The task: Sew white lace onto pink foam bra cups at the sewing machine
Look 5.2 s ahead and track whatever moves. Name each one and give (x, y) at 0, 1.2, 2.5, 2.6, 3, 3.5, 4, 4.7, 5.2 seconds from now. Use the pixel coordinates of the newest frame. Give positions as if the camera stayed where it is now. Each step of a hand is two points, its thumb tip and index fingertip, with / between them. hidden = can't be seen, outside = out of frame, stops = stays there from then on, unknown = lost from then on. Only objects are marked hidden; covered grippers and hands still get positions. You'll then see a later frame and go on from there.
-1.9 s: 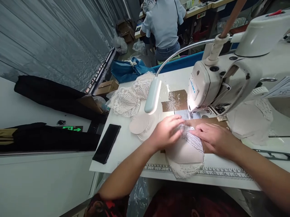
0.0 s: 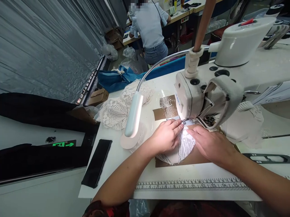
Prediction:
pink foam bra cup with white lace: (179, 145) (178, 141) (176, 140) (176, 138) (168, 128) (167, 125) (165, 124) (177, 146) (177, 146)
left hand: (179, 137)/(184, 125) (186, 147)/(190, 143) (183, 145)/(187, 134) (181, 142)/(186, 132) (177, 131)/(183, 124) (177, 130)/(184, 126) (173, 128)/(180, 123) (176, 139)/(180, 132) (183, 140)/(186, 130)
right hand: (198, 135)/(188, 131) (213, 148)/(196, 147) (205, 145)/(195, 145) (202, 142)/(194, 142) (200, 135)/(187, 130) (194, 133)/(184, 130) (194, 132)/(184, 127) (199, 139)/(188, 138) (198, 136)/(186, 131)

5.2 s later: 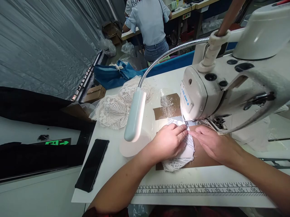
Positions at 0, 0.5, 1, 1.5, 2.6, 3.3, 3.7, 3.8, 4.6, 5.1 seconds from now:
pink foam bra cup with white lace: (179, 148) (176, 137) (173, 129) (171, 126) (172, 126) (172, 125) (172, 125) (173, 125) (171, 124) (171, 124)
left hand: (186, 141)/(188, 131) (181, 139)/(187, 129) (184, 136)/(187, 128) (184, 138)/(185, 129) (182, 154)/(179, 141) (184, 144)/(181, 142) (185, 143)/(188, 134) (185, 143)/(188, 134) (177, 143)/(181, 139) (180, 135)/(181, 136)
right hand: (201, 138)/(188, 132) (199, 135)/(187, 129) (200, 137)/(187, 131) (198, 132)/(187, 125) (200, 138)/(190, 134) (196, 139)/(186, 136) (201, 140)/(190, 136) (201, 139)/(191, 136) (196, 134)/(188, 128) (191, 136)/(188, 139)

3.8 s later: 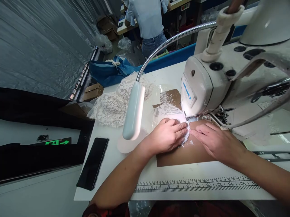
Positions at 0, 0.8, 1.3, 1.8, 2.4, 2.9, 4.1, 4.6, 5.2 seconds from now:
pink foam bra cup with white lace: (173, 122) (172, 120) (172, 120) (173, 120) (171, 117) (171, 116) (167, 112) (156, 112) (156, 112)
pink foam bra cup with white lace: (129, 143) (129, 143) (129, 143) (129, 143) (129, 143) (129, 143) (129, 143) (120, 157) (202, 208)
left hand: (186, 139)/(189, 130) (178, 140)/(181, 135) (181, 131)/(181, 132) (188, 144)/(186, 138) (186, 136)/(187, 128) (186, 134)/(187, 128) (173, 120)/(174, 112) (143, 120)/(136, 120) (182, 170)/(184, 149)
right hand: (202, 135)/(191, 132) (197, 129)/(189, 124) (191, 132)/(189, 135) (198, 136)/(189, 134) (199, 129)/(188, 126) (201, 133)/(188, 128) unknown

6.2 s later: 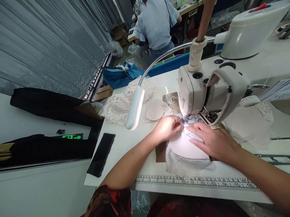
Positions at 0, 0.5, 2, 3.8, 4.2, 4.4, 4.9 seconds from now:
pink foam bra cup with white lace: (187, 151) (187, 149) (175, 138) (172, 125) stops
left hand: (181, 126)/(181, 129) (188, 140)/(186, 126) (184, 139)/(185, 128) (179, 131)/(184, 124) (181, 136)/(183, 131) (180, 134)/(177, 134) (181, 137)/(184, 131)
right hand: (193, 136)/(190, 131) (193, 134)/(189, 125) (195, 130)/(186, 125) (195, 133)/(185, 128) (196, 136)/(185, 132) (196, 133)/(189, 131) (199, 135)/(185, 132)

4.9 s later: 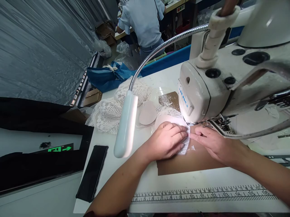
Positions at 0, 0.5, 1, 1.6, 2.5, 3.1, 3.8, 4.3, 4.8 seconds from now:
pink foam bra cup with white lace: (173, 129) (173, 128) (172, 126) (171, 127) (173, 126) (170, 121) (166, 120) (177, 136) (176, 135)
left hand: (184, 144)/(187, 136) (187, 145)/(189, 132) (185, 144)/(188, 135) (184, 146)/(190, 142) (184, 140)/(188, 131) (183, 137)/(189, 130) (185, 135)/(182, 123) (192, 148)/(188, 135) (185, 148)/(183, 149)
right hand: (203, 139)/(187, 137) (204, 137)/(189, 133) (208, 142)/(190, 139) (209, 144)/(191, 143) (208, 148)/(194, 148) (203, 137)/(192, 133) (205, 137)/(192, 130) (209, 136)/(196, 131) (203, 139)/(191, 134)

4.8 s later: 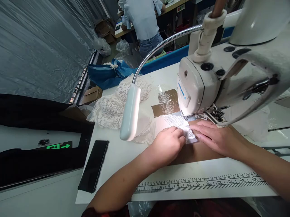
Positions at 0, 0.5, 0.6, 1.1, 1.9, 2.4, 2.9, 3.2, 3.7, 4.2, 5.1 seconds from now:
pink foam bra cup with white lace: (174, 130) (173, 130) (173, 129) (171, 126) (164, 118) (162, 117) (180, 148) (182, 157) (185, 166) (189, 169) (196, 169)
black thread snips: (275, 151) (275, 151) (275, 151) (275, 151) (275, 151) (276, 150) (276, 148) (215, 140) (198, 142) (197, 143) (197, 136)
left hand: (183, 142)/(181, 143) (186, 138)/(187, 137) (188, 141)/(189, 133) (185, 136)/(187, 125) (176, 126)/(178, 119) (170, 124)/(173, 124) (178, 143)/(174, 119) (184, 142)/(180, 138) (191, 150)/(191, 148) (196, 154)/(186, 156) (182, 146)/(185, 132)
right hand: (199, 133)/(189, 129) (195, 138)/(192, 140) (196, 139)/(193, 141) (198, 135)/(191, 134) (196, 135)/(186, 126) unknown

